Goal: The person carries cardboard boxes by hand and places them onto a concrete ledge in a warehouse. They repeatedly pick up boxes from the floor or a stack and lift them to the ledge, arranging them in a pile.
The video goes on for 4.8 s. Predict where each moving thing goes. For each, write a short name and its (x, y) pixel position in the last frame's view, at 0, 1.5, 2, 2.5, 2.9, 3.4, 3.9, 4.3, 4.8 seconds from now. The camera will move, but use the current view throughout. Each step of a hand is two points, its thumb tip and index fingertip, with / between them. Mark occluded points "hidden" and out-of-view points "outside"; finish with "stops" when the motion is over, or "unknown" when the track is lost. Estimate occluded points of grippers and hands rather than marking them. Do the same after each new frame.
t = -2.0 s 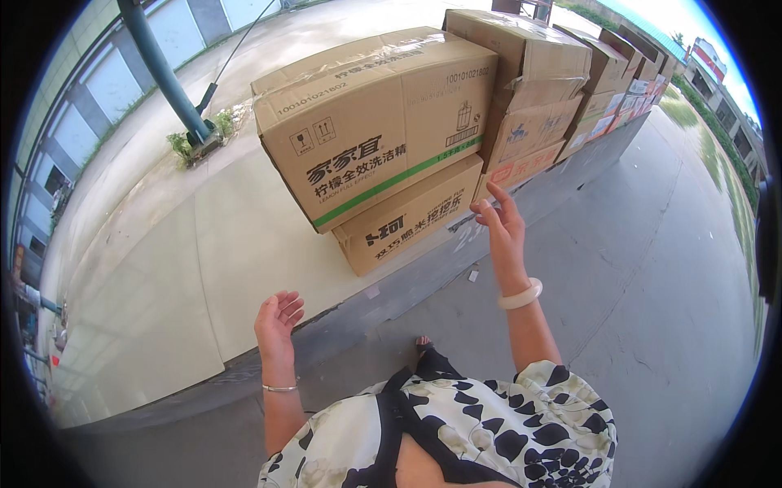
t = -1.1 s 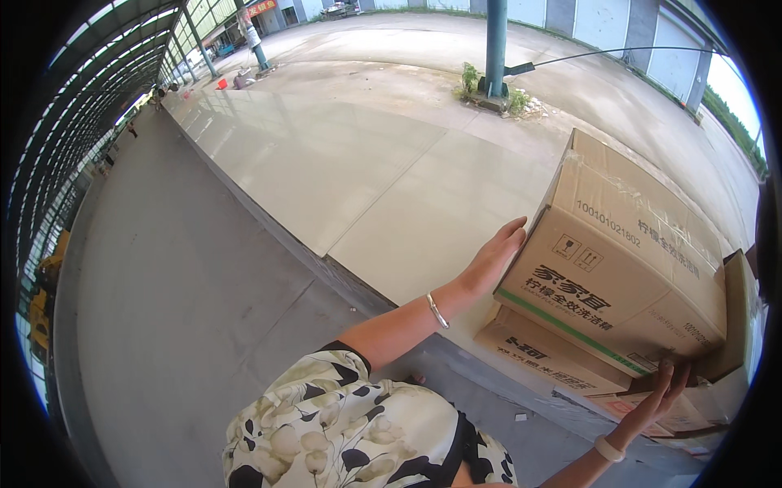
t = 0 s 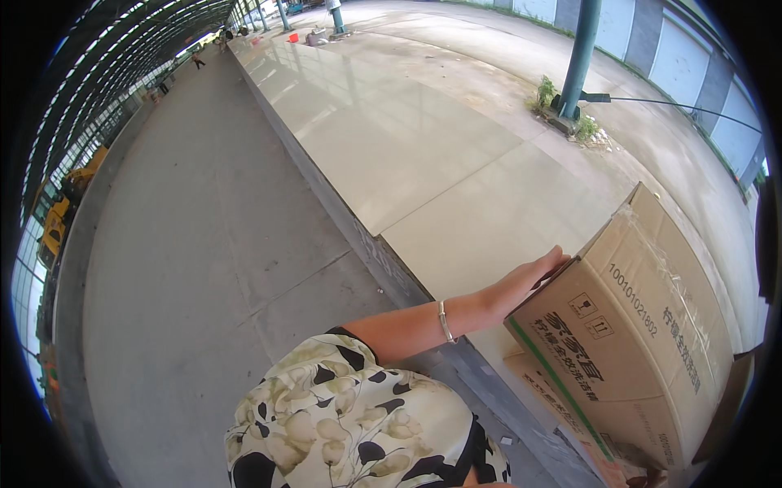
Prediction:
brown cardboard detergent box with green stripe: (635, 335) (559, 236) (619, 370) outside (158, 447) (100, 365) (90, 365) (86, 360) (76, 325)
left hand: (559, 246)/(582, 268) (556, 155)/(573, 152) (623, 259)/(632, 243) outside/(476, 485) (100, 409)/(113, 375) (86, 367)/(92, 354) (85, 378)/(88, 370) (81, 379)/(85, 374) (70, 349)/(74, 347)

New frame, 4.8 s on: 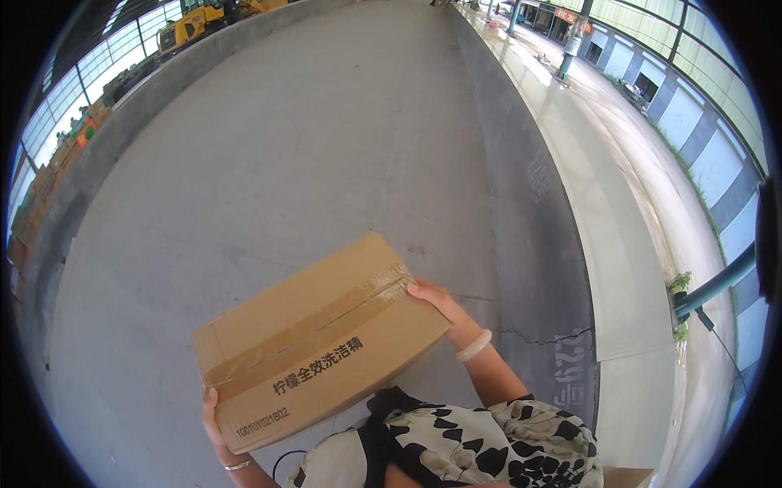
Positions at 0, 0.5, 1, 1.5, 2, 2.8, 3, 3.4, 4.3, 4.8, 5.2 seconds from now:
brown cardboard detergent box with green stripe: (318, 344) (213, 220) (156, 189) (128, 179) (116, 157) (95, 155) (122, 124) (121, 118) (120, 107) (122, 110) (113, 106)
left hand: (210, 389)/(222, 370) (145, 271)/(159, 267) (114, 225)/(125, 225) (97, 213)/(104, 213) (89, 187)/(94, 190) (73, 175)/(74, 180) (101, 140)/(100, 147) (103, 132)/(103, 137) (107, 114)/(105, 121) unknown
right hand: (411, 285)/(395, 282) (268, 168)/(268, 178) (189, 146)/(196, 155) (150, 144)/(155, 151) (133, 131)/(136, 138) (119, 126)/(120, 134) (143, 102)/(143, 110) (140, 97)/(140, 103) (135, 93)/(133, 97) (132, 92)/(131, 96) (127, 92)/(126, 95)

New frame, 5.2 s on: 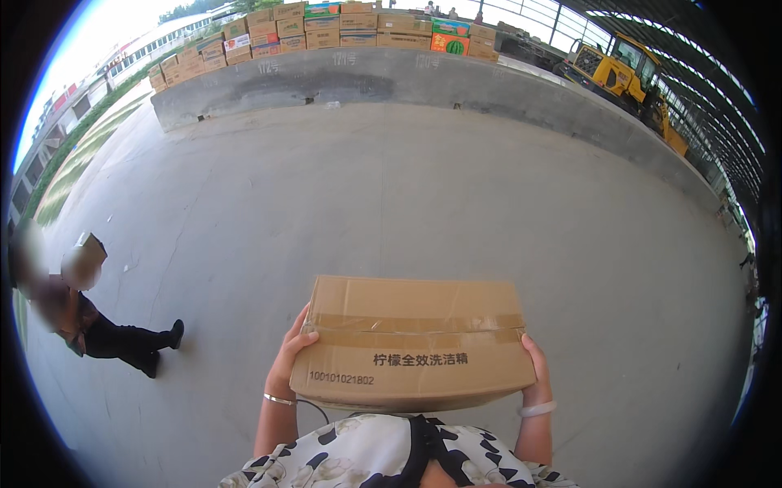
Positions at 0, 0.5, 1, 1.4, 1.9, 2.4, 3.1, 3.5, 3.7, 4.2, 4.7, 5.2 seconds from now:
brown cardboard detergent box with green stripe: (415, 342) (430, 197) (463, 112) (457, 86) (440, 57) (449, 49) (453, 38) (440, 31) (435, 28) (428, 24) stops
left hand: (314, 335)/(318, 304) (363, 181)/(360, 175) (419, 100)/(409, 102) (422, 73)/(416, 77) (413, 46)/(410, 50) (428, 39)/(424, 42) (435, 31)/(431, 33) (423, 25)/(421, 27) (420, 23)/(418, 25) (416, 17)/(413, 20) stops
right hand: (526, 334)/(510, 328) (506, 199)/(493, 202) (506, 115)/(497, 120) (493, 92)/(487, 96) (473, 63)/(468, 66) (475, 55)/(471, 58) (474, 42)/(470, 45) (463, 34)/(460, 36) (458, 31)/(455, 34) (448, 27)/(445, 29) (447, 22)/(444, 24) (443, 20)/(440, 22)

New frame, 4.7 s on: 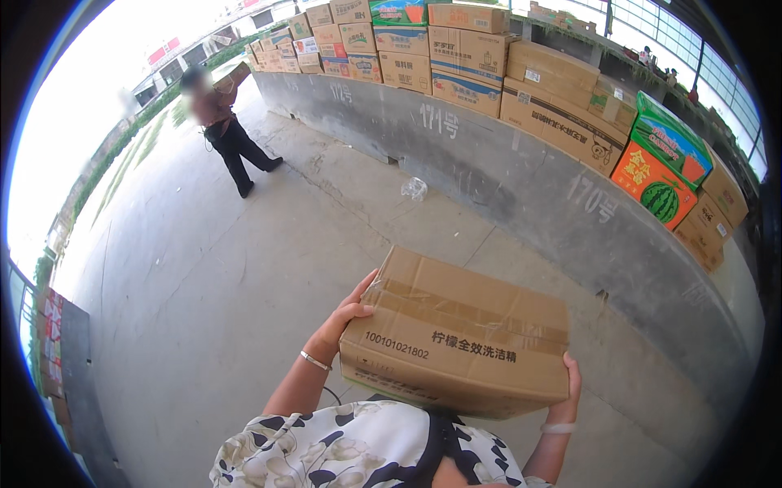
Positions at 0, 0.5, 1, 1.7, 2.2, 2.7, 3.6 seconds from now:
brown cardboard detergent box with green stripe: (457, 335) (497, 258) (470, 162) (483, 109) (554, 25) (553, 33) (549, 34)
left hand: (368, 309)/(380, 273) (425, 218)/(435, 202) (412, 129)/(423, 127) (435, 86)/(440, 87) (504, 1)/(507, 1) outside outside
right hand: (569, 354)/(553, 347) (586, 293)/(572, 289) (547, 191)/(536, 192) (546, 125)/(538, 127) (614, 46)/(609, 44) (617, 34)/(616, 30) (605, 26)/(602, 27)

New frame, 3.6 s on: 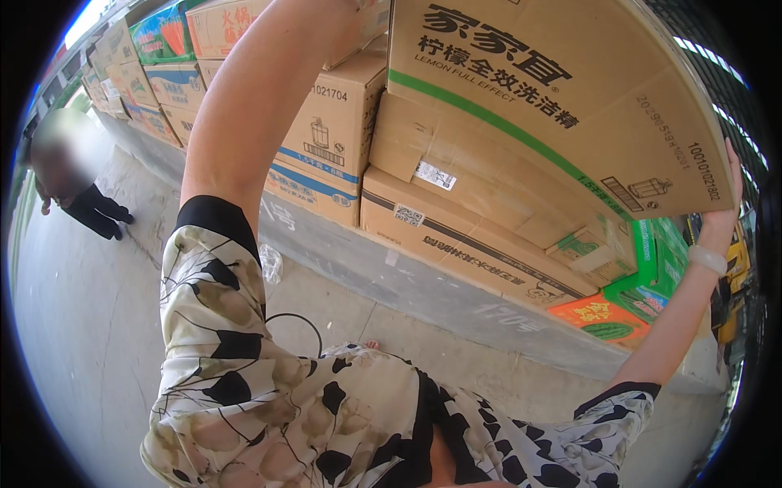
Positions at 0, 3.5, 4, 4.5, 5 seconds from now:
brown cardboard detergent box with green stripe: (562, 98) (515, 80) (587, 117) (704, 227) hidden
right hand: (723, 142)/(710, 134) (713, 110)/(699, 98) (717, 184)/(711, 163) (607, 388)/(599, 377) outside/(515, 485)

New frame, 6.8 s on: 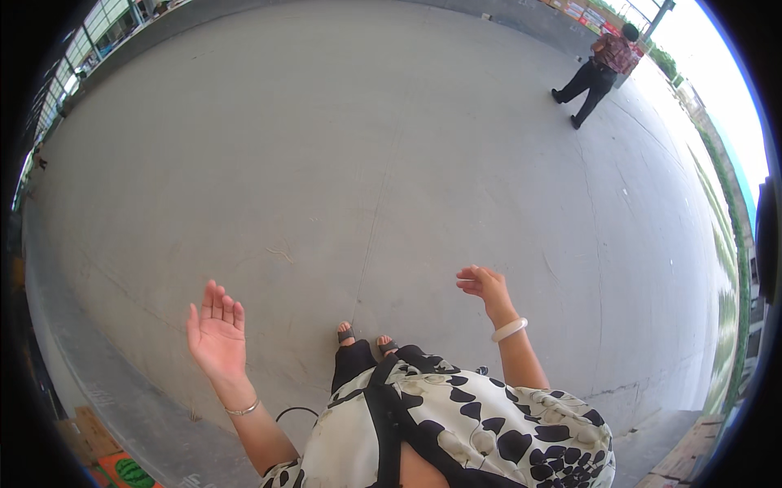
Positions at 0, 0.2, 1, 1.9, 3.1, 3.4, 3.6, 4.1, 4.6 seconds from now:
left hand: (190, 306)/(208, 283) (254, 330)/(264, 320) (224, 220)/(233, 220) (312, 130)/(320, 135) outside/(446, 6) (440, 6)/(446, 13) (439, 8)/(444, 15) (440, 11)/(443, 18) (440, 14)/(442, 22)
right hand: (475, 268)/(465, 272) (506, 277)/(496, 281) (413, 240)/(403, 245) (459, 142)/(450, 146) (447, 11)/(444, 15) (440, 14)/(438, 19) (438, 16)/(436, 20) (435, 22)/(433, 26) (434, 26)/(431, 29)

